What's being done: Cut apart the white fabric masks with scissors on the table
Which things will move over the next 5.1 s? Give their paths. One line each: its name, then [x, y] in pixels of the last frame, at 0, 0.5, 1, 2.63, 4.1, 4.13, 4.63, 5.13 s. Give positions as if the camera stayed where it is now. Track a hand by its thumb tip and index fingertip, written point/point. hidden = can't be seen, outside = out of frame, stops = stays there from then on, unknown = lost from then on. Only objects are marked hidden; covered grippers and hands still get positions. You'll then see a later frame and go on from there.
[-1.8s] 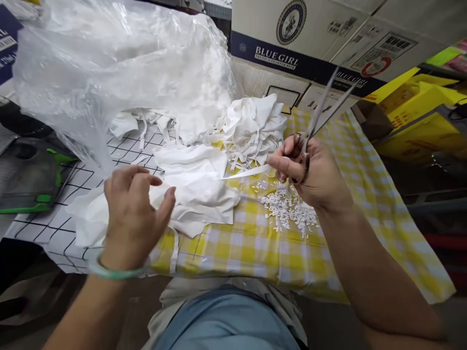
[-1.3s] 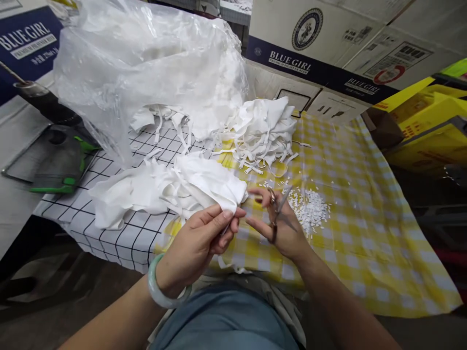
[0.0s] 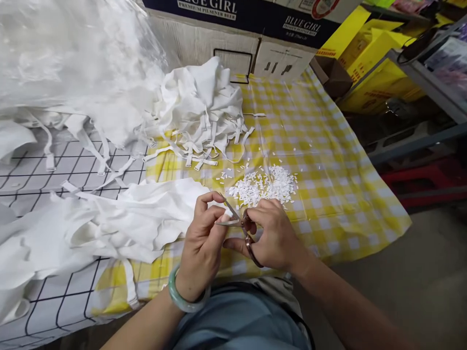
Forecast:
metal scissors: [243, 225] [243, 222] [249, 221] outside [193, 228] [191, 225] hidden hidden
white fabric mask: [177, 205] [176, 203] [186, 201] outside hidden hidden hidden hidden
pile of white fabric masks: [201, 107] [201, 107] [201, 107] [201, 107] [201, 107] [201, 107] [202, 104] [249, 65]
left hand: [226, 213]/[233, 228] [228, 215]/[239, 223] [239, 214]/[248, 224] [111, 172]/[121, 168] [112, 160]/[120, 141] [120, 148]/[128, 133] [192, 135]/[173, 102] [243, 87]/[237, 69]
right hand: [223, 242]/[252, 234] [228, 236]/[252, 234] [237, 232]/[260, 237] outside [200, 235]/[195, 207] [199, 237]/[192, 205] [209, 39]/[215, 54] [258, 58]/[256, 58]

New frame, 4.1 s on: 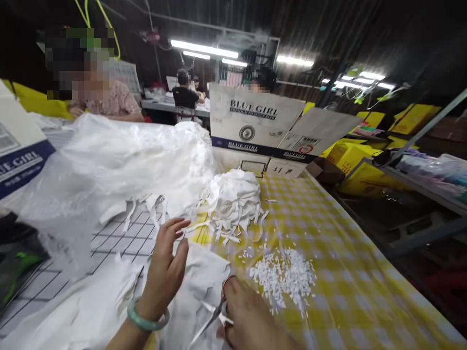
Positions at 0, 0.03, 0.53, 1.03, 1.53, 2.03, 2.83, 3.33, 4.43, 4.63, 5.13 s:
metal scissors: [217, 312] [215, 308] hidden hidden hidden hidden [204, 301] [219, 305] [280, 348] [280, 348] [284, 329]
white fabric mask: [198, 290] [198, 290] [198, 290] [198, 290] [198, 290] [198, 290] [198, 290] [198, 290] [197, 317] [196, 314] [202, 323]
pile of white fabric masks: [235, 202] [235, 202] [237, 198] [266, 177] [295, 175] [301, 175] [274, 217] stops
left hand: [193, 236]/[198, 224] [198, 229]/[201, 218] [226, 215]/[217, 191] [262, 185]/[258, 174] [237, 182]/[235, 183] [213, 199]/[216, 200] [152, 277]/[162, 270] [162, 314]/[172, 307] [156, 286]/[152, 288] [171, 278]/[170, 267] outside
right hand: [224, 323]/[221, 285] [222, 326]/[218, 282] [247, 169]/[248, 171] [272, 173]/[270, 170] [288, 173]/[292, 164] [272, 181]/[272, 177] [216, 293]/[212, 293] [238, 301]/[234, 294] outside/[288, 347] outside outside/[291, 336]

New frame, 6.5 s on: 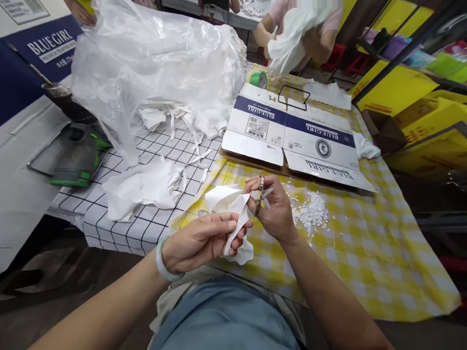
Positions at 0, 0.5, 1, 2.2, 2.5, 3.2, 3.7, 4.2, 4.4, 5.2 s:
metal scissors: [260, 195] [275, 200] [283, 190] [292, 201] [296, 146] [218, 198] [244, 169] [256, 184] [261, 196] [271, 214]
white fabric mask: [229, 210] [235, 212] [247, 206] [265, 207] [251, 197] [233, 196] [231, 205] [229, 208] [230, 209] [242, 222]
left hand: [238, 225]/[248, 229] [250, 222]/[257, 226] [248, 218]/[265, 235] [261, 182]/[269, 197] [226, 173]/[232, 171] [200, 205]/[199, 213] [208, 206]/[211, 194] [211, 206]/[213, 214] [213, 212]/[213, 219] [216, 206]/[216, 211]
right hand: [246, 201]/[255, 192] [258, 205]/[266, 197] [265, 191]/[277, 180] [266, 217]/[278, 203] [264, 157]/[278, 154] [220, 206]/[220, 197] [224, 188]/[229, 183] [235, 195]/[237, 195] [239, 206]/[244, 205] [252, 223]/[262, 218]

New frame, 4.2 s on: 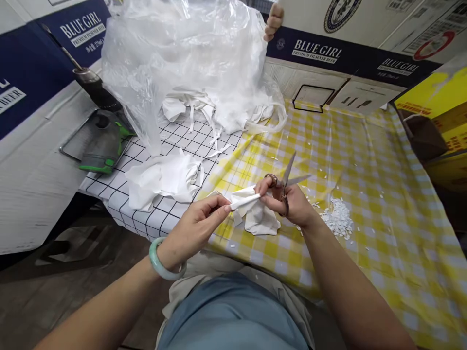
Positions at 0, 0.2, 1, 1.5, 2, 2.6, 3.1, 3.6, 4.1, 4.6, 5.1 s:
metal scissors: [284, 187] [288, 200] [293, 220] [275, 185] [280, 216] [268, 244] outside [305, 145] [280, 139] [297, 175] [276, 189]
white fabric mask: [252, 210] [252, 210] [261, 224] [260, 224] [260, 225] [257, 221] [390, 33] [294, 151] [301, 152] stops
white fabric mask: [162, 178] [162, 178] [162, 178] [162, 178] [162, 178] [162, 178] [162, 178] [175, 174] [237, 174] [261, 185] [250, 185]
left hand: [236, 206]/[235, 214] [237, 213]/[234, 219] [236, 205]/[235, 210] [231, 206]/[231, 210] [227, 221]/[233, 219] [232, 229]/[240, 231] [361, 61]/[363, 81] [166, 159]/[165, 161] [247, 129]/[260, 124] [246, 184]/[249, 185] [245, 210]/[244, 213]
right hand: [259, 196]/[262, 196] [263, 208]/[267, 208] [272, 227]/[282, 222] [251, 197]/[256, 194] [262, 218]/[262, 212] [273, 245]/[270, 238] outside [293, 151]/[302, 145] [252, 149]/[265, 144] [283, 178]/[292, 180] [259, 193]/[263, 188]

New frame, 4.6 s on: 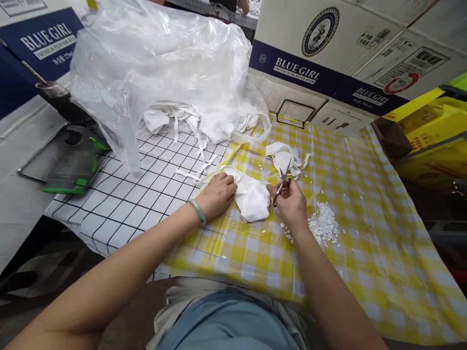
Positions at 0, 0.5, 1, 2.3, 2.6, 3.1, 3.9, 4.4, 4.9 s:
metal scissors: [282, 184] [262, 201] [264, 208] [291, 247] [290, 246] [305, 253] [225, 208] [255, 177] [229, 201]
white fabric mask: [249, 195] [237, 200] [235, 212] [271, 209] [271, 208] [279, 211] [264, 235] [238, 227] [239, 244]
left hand: [233, 195]/[237, 196] [231, 228]/[231, 230] [227, 227]/[237, 235] [288, 230]/[292, 248] [291, 232]/[294, 249] [310, 235]/[310, 251] [219, 221]/[222, 221] [211, 221]/[213, 217] [219, 209]/[232, 222]
right hand: [269, 187]/[279, 188] [245, 207]/[249, 201] [242, 209]/[250, 205] [277, 257]/[297, 261] [277, 255]/[296, 261] [296, 252]/[311, 273] [231, 212]/[228, 205] [234, 194]/[243, 183] [218, 213]/[220, 206]

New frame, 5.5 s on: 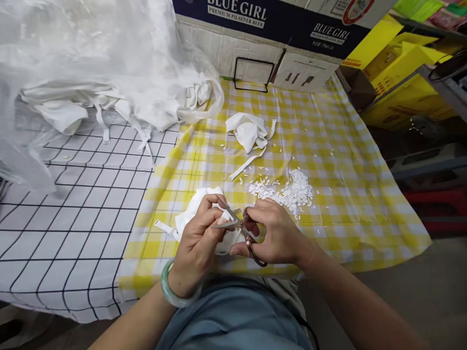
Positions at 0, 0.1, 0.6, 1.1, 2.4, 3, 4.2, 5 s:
metal scissors: [240, 225] [243, 225] [246, 222] [277, 218] [230, 234] [241, 223] [253, 131] [216, 194]
white fabric mask: [198, 212] [200, 211] [205, 210] [227, 209] [204, 214] [210, 214] [234, 122] [233, 128]
white fabric mask: hidden hidden hidden hidden hidden hidden [90, 101] [100, 171]
left hand: [225, 217]/[230, 235] [227, 216]/[233, 235] [234, 217]/[244, 229] [268, 211]/[271, 227] [212, 231]/[220, 251] [224, 226]/[230, 246] [120, 78]/[124, 78] [133, 231]/[144, 220]
right hand: [231, 247]/[256, 236] [233, 246]/[257, 236] [235, 241]/[261, 235] [272, 224]/[294, 236] [213, 257]/[244, 245] [234, 228]/[257, 235] [238, 137]/[253, 130] [198, 208]/[210, 193]

